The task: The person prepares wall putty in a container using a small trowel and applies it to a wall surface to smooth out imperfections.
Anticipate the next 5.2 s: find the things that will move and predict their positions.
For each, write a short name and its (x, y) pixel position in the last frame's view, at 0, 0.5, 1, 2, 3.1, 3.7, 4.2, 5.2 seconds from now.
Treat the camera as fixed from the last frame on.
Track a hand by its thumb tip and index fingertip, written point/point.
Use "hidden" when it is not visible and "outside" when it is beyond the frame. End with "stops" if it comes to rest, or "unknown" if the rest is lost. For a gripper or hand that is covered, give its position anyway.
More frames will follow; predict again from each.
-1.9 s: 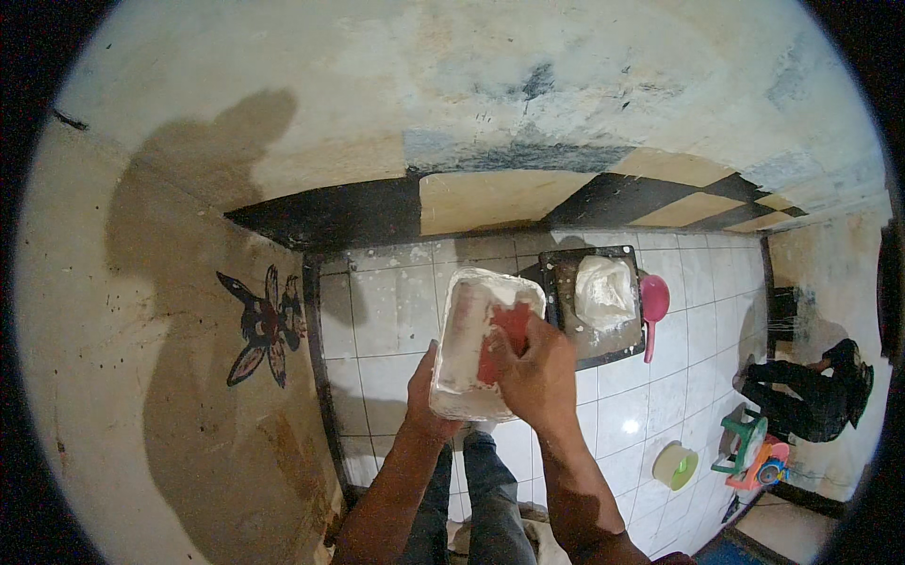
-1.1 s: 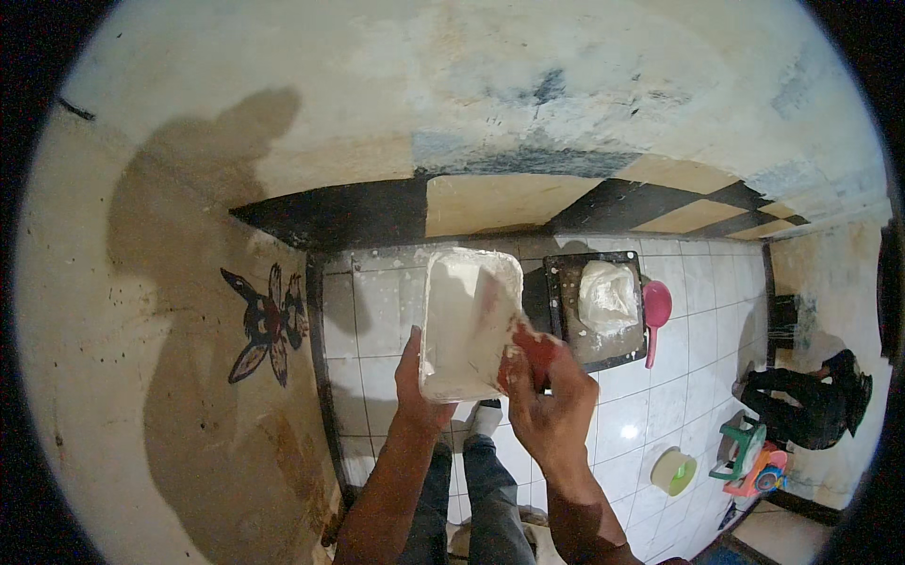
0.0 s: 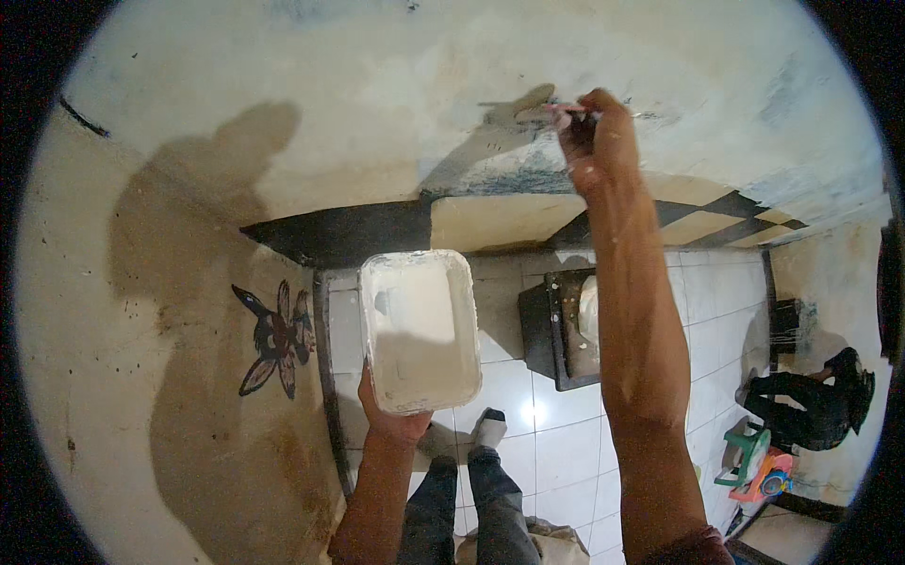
white rectangular putty container: (420, 331) (418, 336) (413, 346) (396, 361) (415, 356) (448, 336) (507, 306) (578, 321)
red putty scraper: (557, 113) (542, 156) (564, 152) (531, 169) (643, 155) (665, 142) (666, 241) (595, 315)
left hand: (372, 355)/(400, 332) (367, 359)/(397, 336) (360, 376)/(390, 349) (347, 392)/(376, 361) (362, 376)/(391, 355) (385, 351)/(427, 332) (454, 315)/(491, 291) (536, 326)/(555, 310)
right hand: (582, 105)/(581, 114) (552, 150)/(551, 152) (533, 160)/(548, 162) (522, 196)/(523, 179) (621, 167)/(629, 169) (649, 151)/(656, 155) (667, 262)/(669, 245) (611, 306)/(600, 299)

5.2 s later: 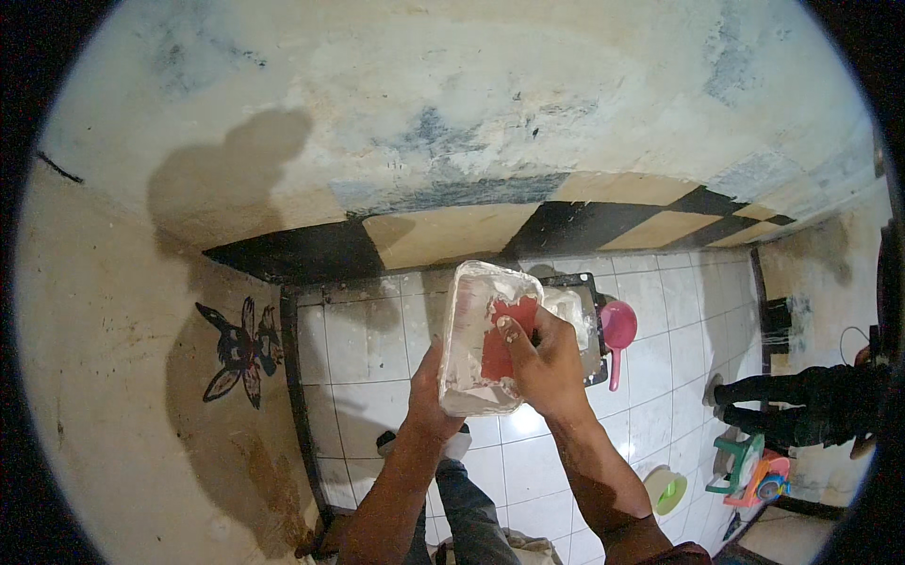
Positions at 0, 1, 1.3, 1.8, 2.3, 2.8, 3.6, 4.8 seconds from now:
white rectangular putty container: (488, 338) (456, 312) (438, 320) (421, 328) (412, 334) (406, 338) (399, 335) (397, 339)
red putty scraper: (492, 332) (551, 228) (588, 175) (525, 153) (582, 128) (550, 195) (581, 92) (556, 130)
left hand: (437, 343)/(468, 326) (399, 326)/(433, 302) (386, 332)/(414, 307) (371, 352)/(402, 330) (359, 362)/(391, 337) (355, 365)/(387, 336) stops
right hand: (507, 323)/(502, 315) (574, 246)/(564, 236) (581, 198)/(594, 187) (500, 171)/(515, 162) (554, 131)/(573, 139) (573, 186)/(576, 192) (611, 86)/(617, 94) (583, 122)/(587, 127)

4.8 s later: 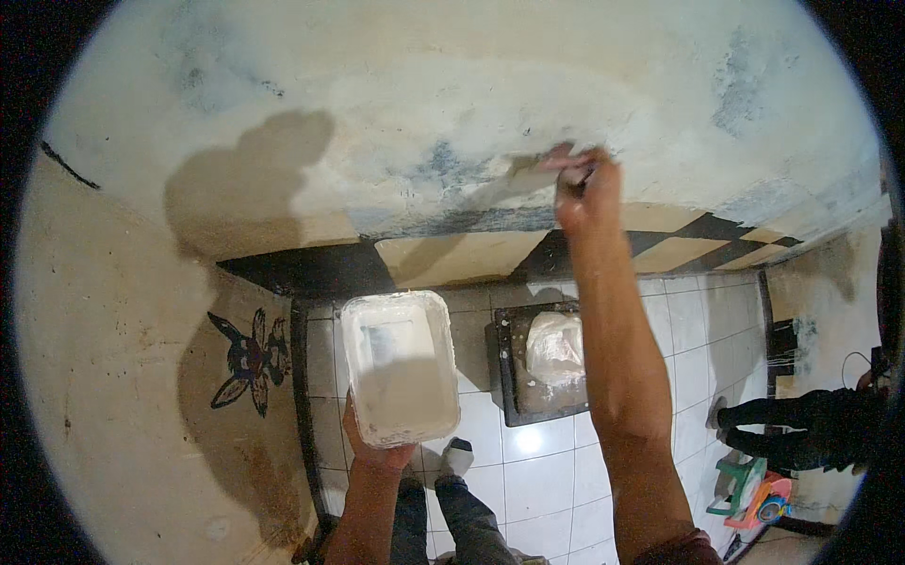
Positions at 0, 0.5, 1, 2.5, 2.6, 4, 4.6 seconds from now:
white rectangular putty container: (400, 367) (391, 367) (388, 367) (383, 373) (380, 374) (321, 359) (325, 355)
red putty scraper: (563, 164) (519, 262) (514, 184) (475, 206) (484, 206) (403, 211) (418, 219)
left hand: (356, 388)/(385, 367) (346, 391)/(374, 364) (340, 389)/(369, 361) (341, 393)/(365, 364) (338, 393)/(362, 364) (279, 373)/(304, 346) (284, 369)/(313, 343)
right hand: (590, 156)/(593, 162) (540, 265)/(538, 262) (547, 174)/(545, 180) (501, 209)/(493, 204) (504, 204)/(495, 198) (413, 222)/(406, 221) (433, 228)/(426, 222)

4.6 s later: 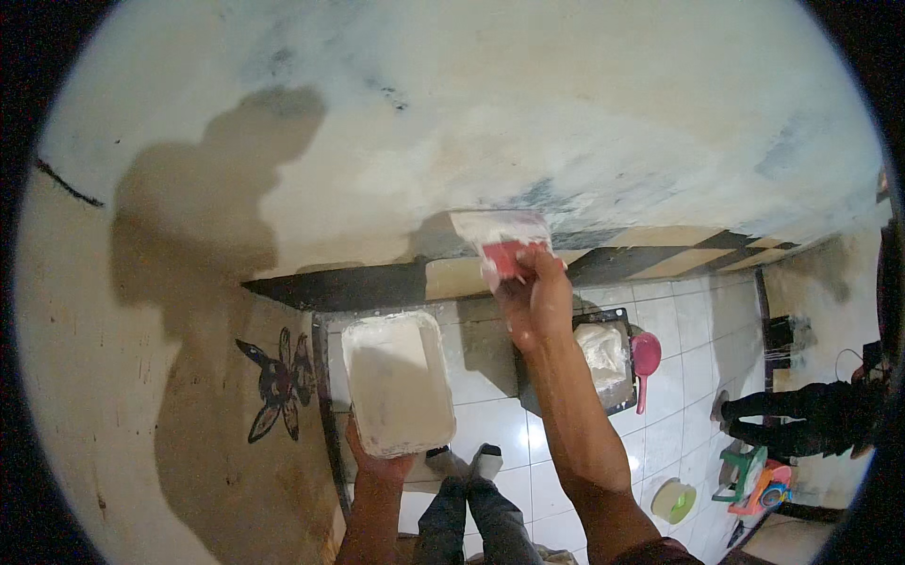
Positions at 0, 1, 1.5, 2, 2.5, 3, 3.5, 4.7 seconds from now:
white rectangular putty container: (399, 384) (477, 354) (477, 367) (480, 375) (506, 372) (544, 360) (556, 362) (552, 377)
red putty scraper: (505, 244) (604, 262) (615, 277) (721, 186) (625, 272) (669, 240) (665, 229) (650, 389)
left hand: (354, 403)/(383, 373) (431, 364)/(462, 344) (428, 377)/(459, 357) (428, 386)/(463, 367) (467, 388)/(493, 368) (504, 387)/(522, 356) (517, 380)/(542, 354) (507, 398)/(541, 366)
right hand: (522, 255)/(513, 248) (616, 251)/(609, 255) (623, 270)/(617, 272) (745, 199)/(738, 198) (629, 279)/(629, 272) (679, 256)/(676, 247) (678, 233)/(667, 230) (649, 410)/(651, 394)

